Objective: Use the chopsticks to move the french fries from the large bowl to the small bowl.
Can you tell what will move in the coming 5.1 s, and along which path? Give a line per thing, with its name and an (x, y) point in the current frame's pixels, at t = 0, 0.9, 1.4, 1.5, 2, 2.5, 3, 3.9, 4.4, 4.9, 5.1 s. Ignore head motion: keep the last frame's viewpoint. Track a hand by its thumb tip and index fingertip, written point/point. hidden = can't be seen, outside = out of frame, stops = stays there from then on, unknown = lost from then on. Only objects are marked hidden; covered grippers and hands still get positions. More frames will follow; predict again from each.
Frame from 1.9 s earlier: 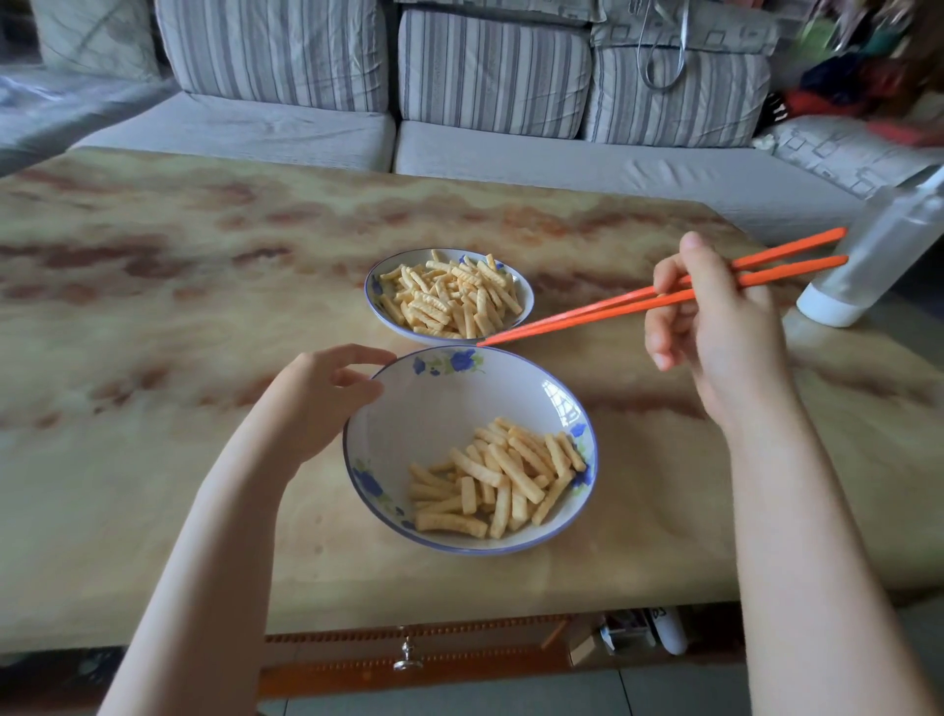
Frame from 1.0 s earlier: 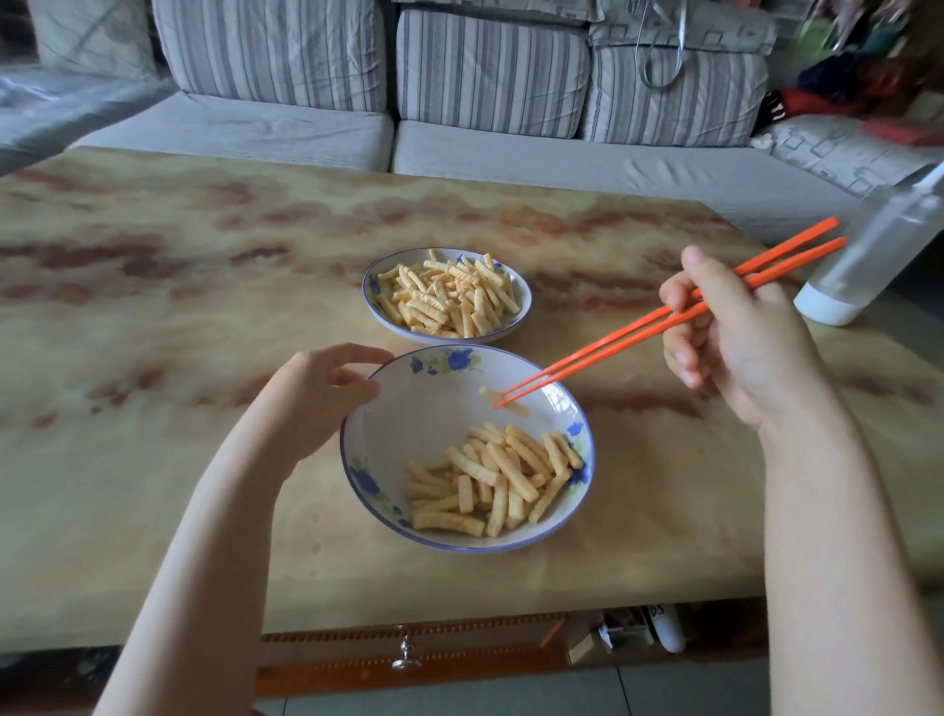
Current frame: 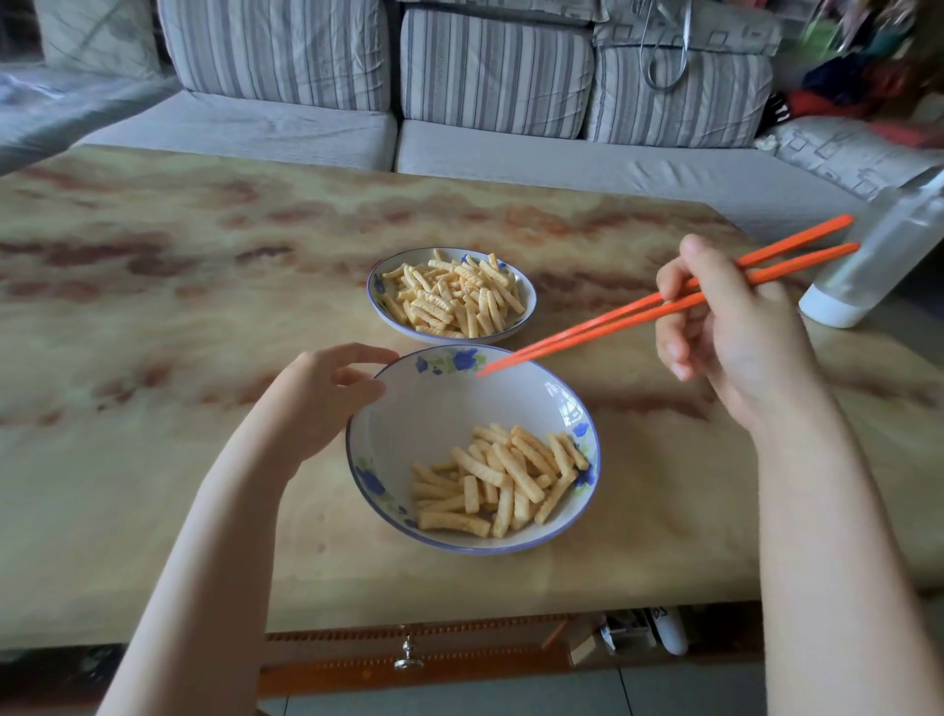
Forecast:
pair of orange chopsticks: (667, 303) (655, 300) (640, 285) (623, 287) (629, 286) (634, 336) (618, 332) (579, 277) (599, 278) (614, 321) (603, 335)
french fry: (488, 435) (470, 369) (476, 298) (472, 298) hidden hidden hidden hidden hidden hidden hidden
french fry: (478, 466) (478, 466) (478, 466) (478, 466) (478, 466) (476, 467) (453, 439) (455, 281) hidden hidden hidden
right hand: (685, 240)/(670, 297) (679, 234)/(664, 288) (670, 243)/(639, 282) (650, 247)/(617, 286) (656, 239)/(627, 282) (655, 253)/(652, 319) (640, 249)/(643, 315) (606, 240)/(573, 278) (629, 234)/(594, 275) (631, 248)/(625, 311) (611, 262)/(612, 324)

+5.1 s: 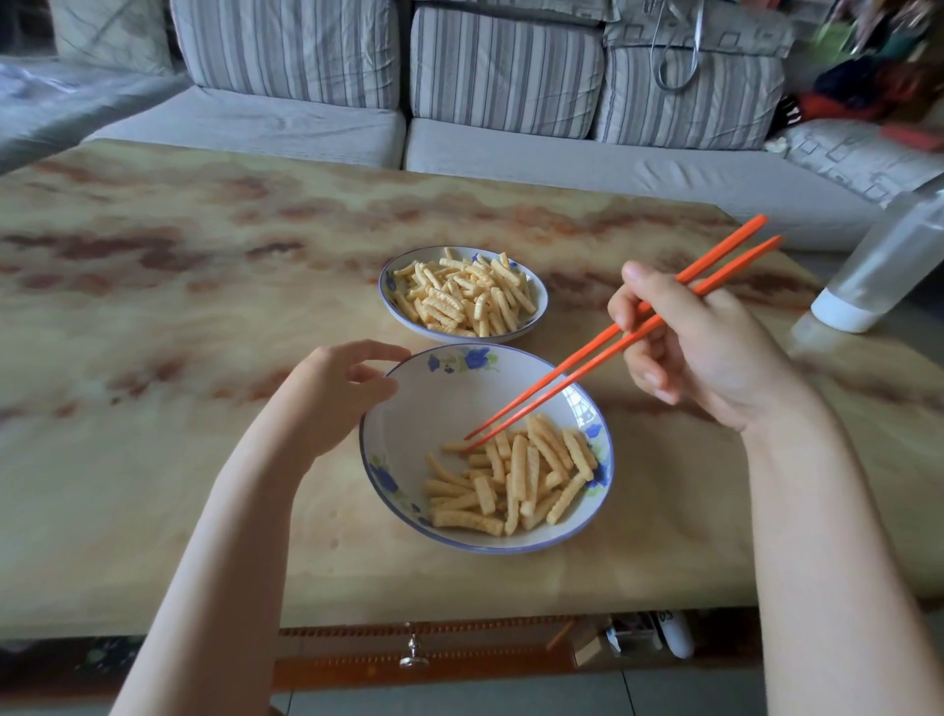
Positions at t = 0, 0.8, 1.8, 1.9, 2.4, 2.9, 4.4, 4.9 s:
pair of orange chopsticks: (619, 337) (647, 275) (646, 299) (672, 301) (631, 340) (595, 340) (622, 305) (614, 355)
french fry: (465, 446) (477, 272) hidden hidden hidden hidden hidden hidden
french fry: (493, 456) (493, 456) (493, 456) (493, 456) (484, 447) (452, 431) hidden hidden
right hand: (629, 263)/(630, 325) (689, 242)/(661, 272) (678, 235)/(658, 287) (705, 236)/(688, 285) (649, 271)/(646, 321) (618, 272)/(609, 323) (655, 239)/(640, 291) (632, 276)/(636, 336)

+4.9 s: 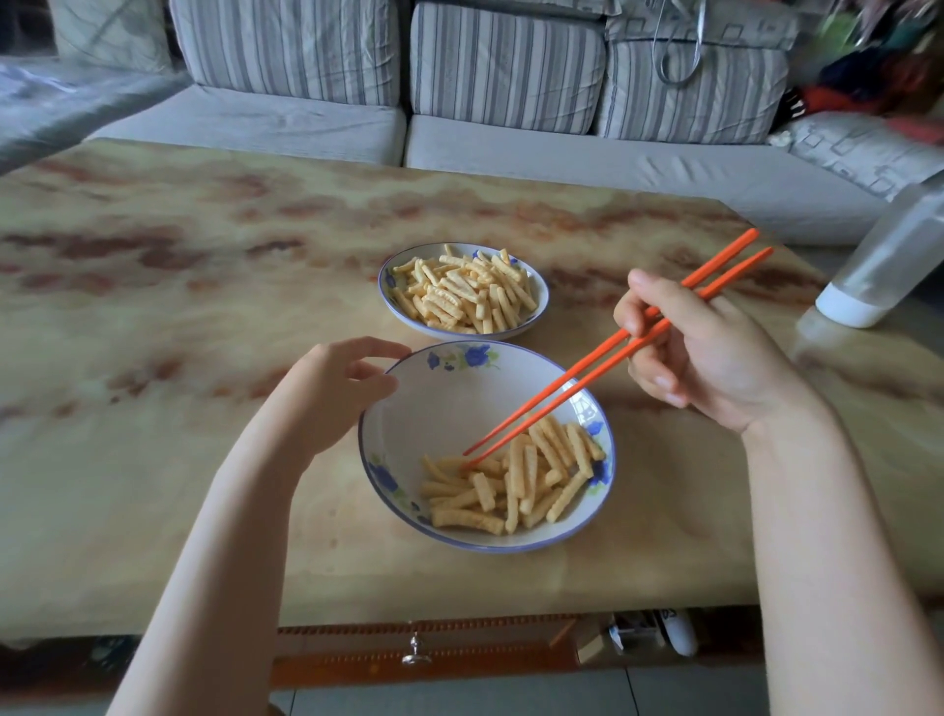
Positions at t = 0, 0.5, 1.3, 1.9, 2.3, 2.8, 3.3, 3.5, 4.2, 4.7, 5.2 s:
pair of orange chopsticks: (615, 351) (636, 287) (625, 281) (595, 349) (583, 339) (633, 280) (601, 276) (631, 270) (663, 325) (642, 303) (616, 273)
french fry: (470, 464) (459, 305) hidden hidden hidden hidden hidden hidden hidden hidden hidden
french fry: (444, 474) (444, 474) (444, 474) (446, 471) (438, 450) (468, 278) (458, 271) hidden hidden hidden hidden
french fry: hidden hidden hidden hidden (488, 440) (488, 440) (488, 440) (488, 440) (488, 440) (464, 372) (470, 264)
right hand: (633, 271)/(638, 332) (678, 241)/(663, 274) (661, 234)/(630, 274) (610, 267)/(615, 332) (605, 258)/(606, 319) (675, 250)/(641, 277) (638, 246)/(602, 278) (659, 230)/(627, 270) (674, 252)/(669, 313) (669, 237)/(660, 289) (652, 240)/(615, 272)

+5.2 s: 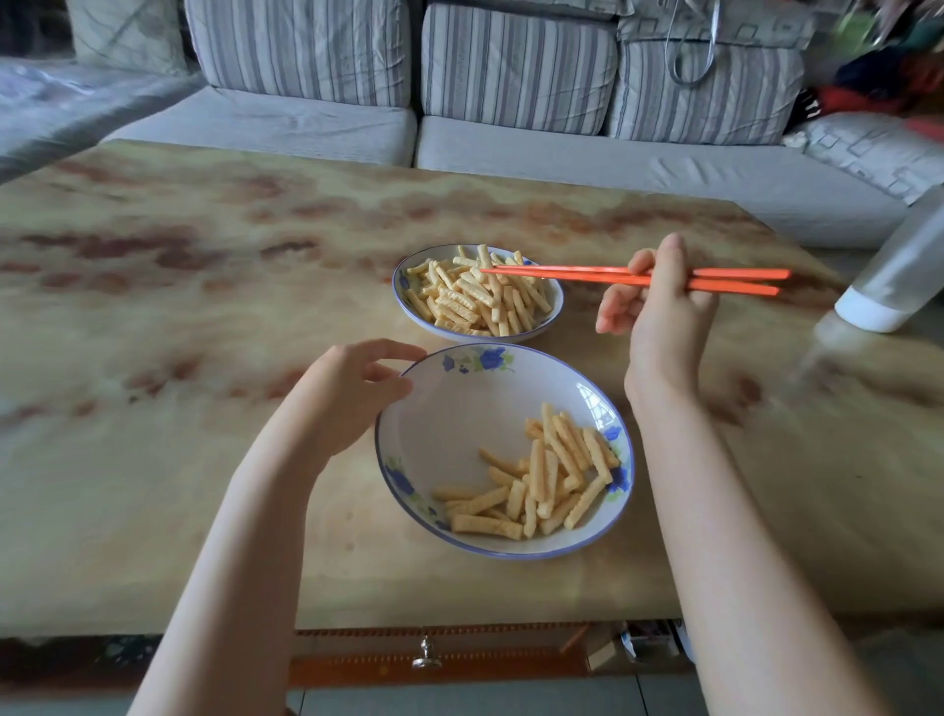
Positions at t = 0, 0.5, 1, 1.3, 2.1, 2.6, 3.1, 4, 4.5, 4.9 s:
pair of orange chopsticks: (634, 276) (621, 277) (672, 321) (668, 345) (634, 274) (551, 275) (635, 283) (602, 356) (635, 274) (557, 284)
french fry: (499, 462) (499, 462) (499, 462) (500, 461) (460, 280) (419, 295) hidden hidden hidden hidden
french fry: (456, 493) (456, 493) (456, 493) (456, 493) (456, 493) (456, 493) (456, 493) (454, 481) (459, 285) (426, 302)
right hand: (671, 243)/(633, 275) (654, 242)/(620, 277) (689, 246)/(681, 311) (677, 272)/(679, 336) (672, 234)/(646, 267) (570, 234)/(543, 276) (658, 225)/(634, 279) (612, 273)/(622, 339) (671, 234)/(650, 266) (582, 241)/(553, 284)

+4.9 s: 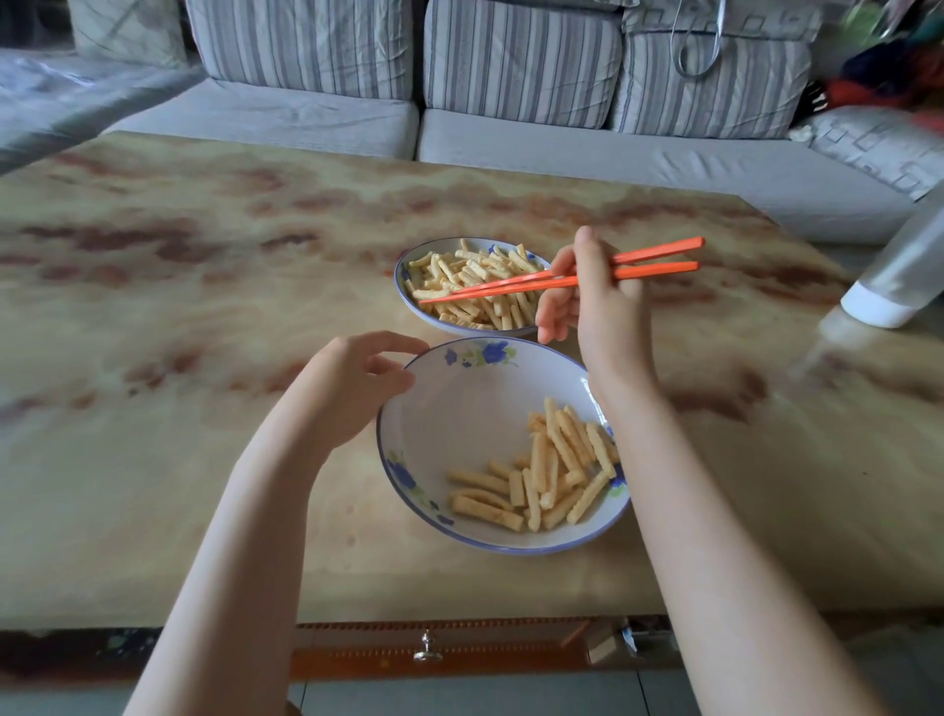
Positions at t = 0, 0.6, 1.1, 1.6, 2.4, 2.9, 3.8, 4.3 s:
pair of orange chopsticks: (562, 278) (657, 296) (635, 352) (636, 308) (588, 269) (657, 286) (646, 302) (608, 265)
french fries pinched together: (487, 506) (487, 506) (478, 489) (456, 405) (451, 276) hidden hidden hidden
curved french fry: (491, 515) (491, 515) (491, 515) (491, 515) (491, 515) (491, 515) (462, 397) (446, 276)
right hand: (587, 234)/(558, 278) (685, 222)/(681, 282) (638, 272)/(644, 337) (652, 240)/(652, 294) (612, 227)/(580, 268) (686, 211)/(676, 271) (674, 231)/(680, 283) (643, 226)/(611, 259)

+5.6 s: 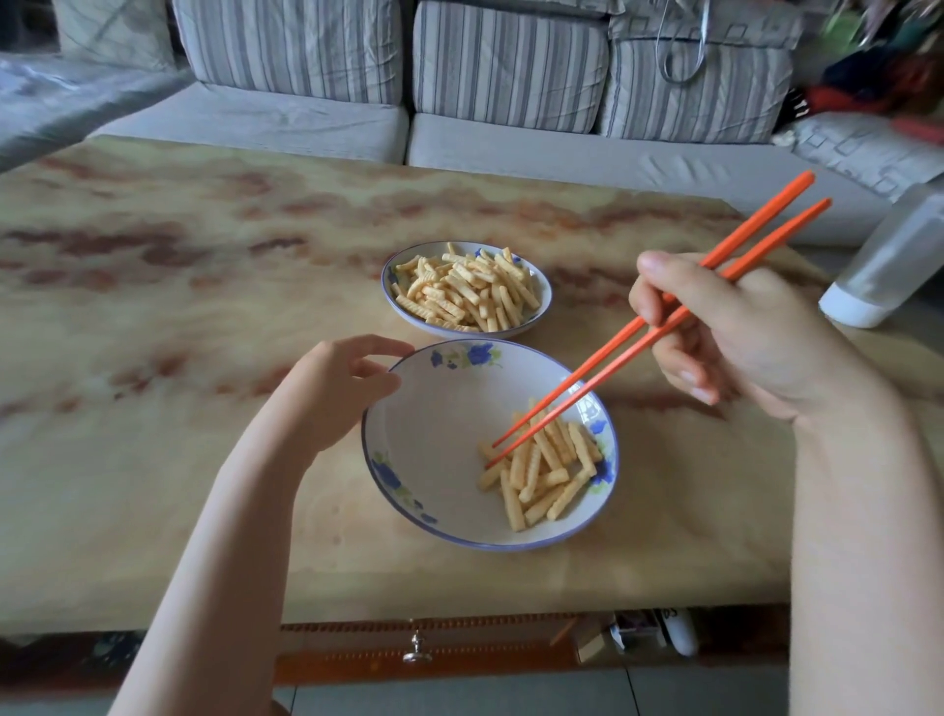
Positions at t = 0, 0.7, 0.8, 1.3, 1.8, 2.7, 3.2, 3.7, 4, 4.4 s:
pair of orange chopsticks: (656, 322) (657, 265) (647, 265) (591, 269) (669, 291) (639, 320) (633, 272) (594, 273) (639, 269) (645, 339)
french fry: (494, 464) (477, 276) (478, 273) (456, 275) hidden hidden hidden hidden hidden hidden
french fry: hidden (517, 453) (517, 453) (517, 453) (517, 453) (478, 408) (468, 265) (456, 276) stops
right hand: (643, 258)/(652, 319) (693, 227)/(670, 258) (683, 233)/(651, 262) (622, 234)/(589, 269) (692, 221)/(678, 277) (663, 252)/(666, 299) (670, 243)/(640, 267) (629, 240)/(594, 273) (674, 222)/(648, 260) (658, 256)/(662, 321)

